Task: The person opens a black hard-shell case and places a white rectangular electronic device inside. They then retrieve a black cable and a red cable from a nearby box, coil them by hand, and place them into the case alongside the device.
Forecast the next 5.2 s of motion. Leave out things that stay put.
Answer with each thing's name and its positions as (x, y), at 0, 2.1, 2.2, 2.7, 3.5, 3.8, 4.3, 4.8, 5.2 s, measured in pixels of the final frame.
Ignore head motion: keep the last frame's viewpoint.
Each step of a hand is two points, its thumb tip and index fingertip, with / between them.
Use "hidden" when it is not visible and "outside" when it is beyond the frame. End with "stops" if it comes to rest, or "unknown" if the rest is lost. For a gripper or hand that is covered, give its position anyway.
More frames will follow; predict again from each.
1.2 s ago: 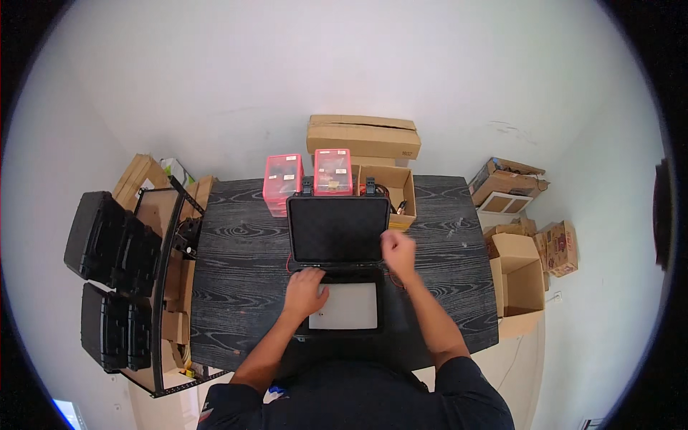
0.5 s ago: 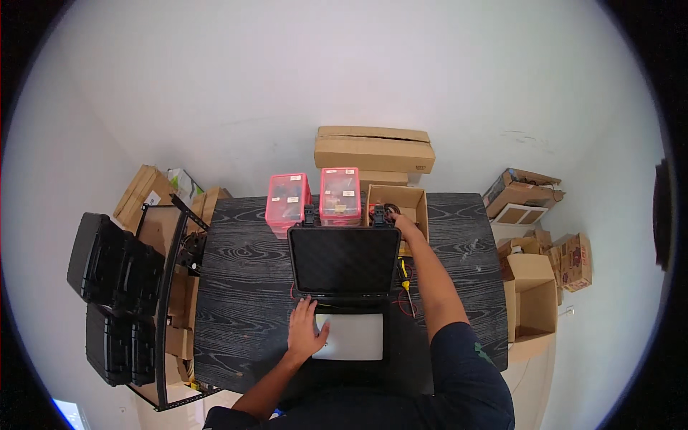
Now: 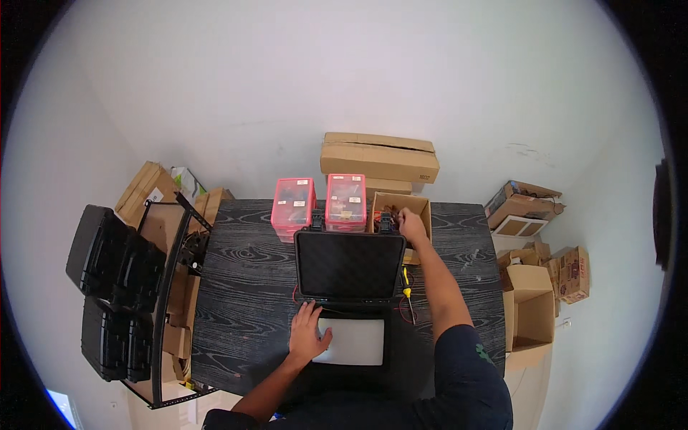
red and black test lead cable: (394, 214) (356, 348) (356, 341) (355, 315) (366, 317) (362, 308) (362, 318) (364, 324) (342, 330)
left hand: (330, 329)/(319, 308) (349, 342)/(374, 355) (346, 340)/(359, 354) (356, 351)/(360, 357) (353, 350)/(362, 348) (352, 343)/(364, 341) (354, 351)/(366, 349) (353, 343)/(371, 332) (324, 301)/(346, 289)
right hand: (401, 217)/(401, 216) (376, 335)/(374, 330) (380, 326)/(378, 320) (404, 249)/(404, 240) (465, 267)/(466, 267) (460, 286)/(467, 282) (439, 244)/(441, 242) (421, 287)/(428, 269) (351, 340)/(349, 335)

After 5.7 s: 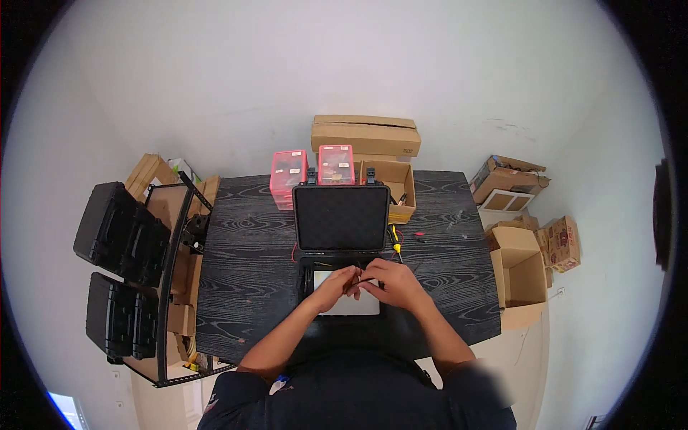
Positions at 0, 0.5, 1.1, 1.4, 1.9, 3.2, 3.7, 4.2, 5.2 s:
red and black test lead cable: (359, 282) (349, 294) (350, 280) (348, 276) (356, 279) (356, 285) (359, 285) (354, 273) (342, 271)
left hand: (352, 266)/(366, 277) (350, 268)/(360, 279) (341, 258)/(352, 277) (332, 247)/(348, 249) (345, 256)/(352, 271) (357, 274)/(359, 296) (362, 285)/(351, 304) (345, 273)/(340, 293) (322, 241)/(335, 249)
right hand: (363, 286)/(364, 279) (358, 301)/(356, 293) (361, 271)/(359, 269) (358, 290)/(356, 289) (372, 277)/(370, 272) (369, 284)/(365, 278) (365, 278)/(364, 275) (398, 266)/(401, 276) (356, 285)/(356, 284)

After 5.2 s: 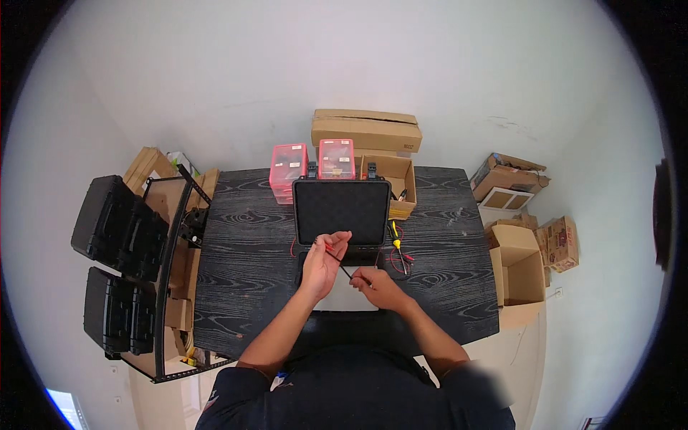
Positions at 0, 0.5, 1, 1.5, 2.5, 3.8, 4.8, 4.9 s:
red and black test lead cable: (341, 266) (356, 276) (357, 270) (342, 263) (362, 280) (345, 251) (338, 255) (337, 253)
left hand: (322, 236)/(335, 244) (356, 262)/(354, 291) (342, 256)/(337, 282) (323, 239)/(339, 246) (354, 267)/(347, 291) (355, 249)/(360, 257) (312, 240)/(323, 268) (308, 238)/(319, 262)
right hand: (355, 280)/(355, 279) (367, 271)/(368, 266) (366, 265)/(363, 268) (370, 266)/(369, 259) (368, 273)/(367, 273) (365, 275)/(366, 277) (364, 267)/(360, 278) (361, 270)/(356, 278)

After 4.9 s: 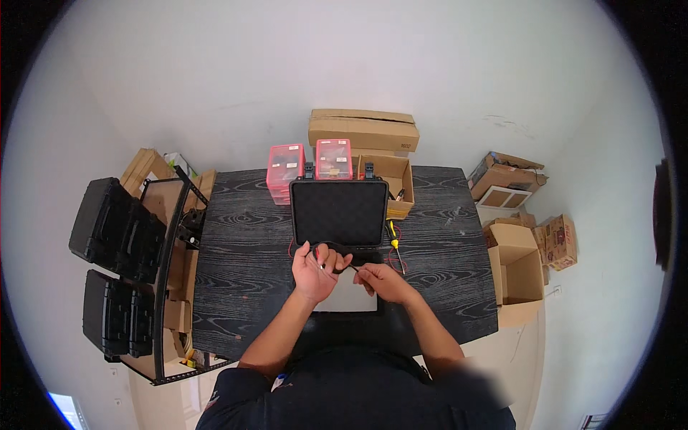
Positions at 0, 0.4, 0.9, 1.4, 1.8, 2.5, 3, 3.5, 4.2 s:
red and black test lead cable: (335, 254) (340, 264) (351, 271) (351, 299) (333, 298) (297, 290) (300, 301) stops
left hand: (305, 240)/(317, 263) (309, 237)/(321, 247) (350, 265)/(358, 279) (352, 283)/(354, 301) (334, 273)/(337, 295) (297, 297)/(294, 284) (304, 311)/(297, 298) (304, 312)/(298, 297) (307, 305)/(298, 297)
right hand: (359, 271)/(354, 278) (359, 284)/(350, 279) (355, 279)/(358, 270) (351, 291)/(349, 278) (342, 290)/(336, 278) (308, 286)/(302, 280) (306, 295)/(302, 286) (311, 300)/(300, 289) (309, 296)/(302, 292)

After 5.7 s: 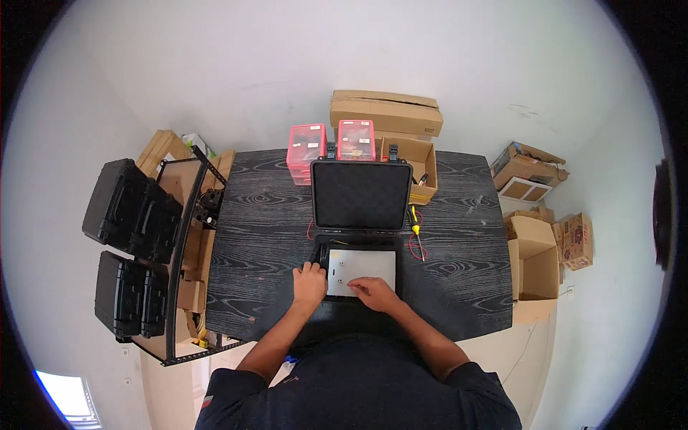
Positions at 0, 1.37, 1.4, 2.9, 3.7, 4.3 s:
black cable with silver connector: (423, 180) (423, 180) (423, 180) (407, 170) (417, 159) (453, 161)
left hand: (322, 279)/(320, 276) (322, 277)/(319, 273) (322, 276)/(320, 272) (345, 295)/(348, 281) (344, 292)/(349, 282) (351, 272)/(352, 258)
right hand: (355, 289)/(350, 284) (364, 288)/(360, 284) (364, 288)/(360, 284) (406, 177)/(410, 176) (427, 168)/(426, 159) (463, 168)/(462, 156)

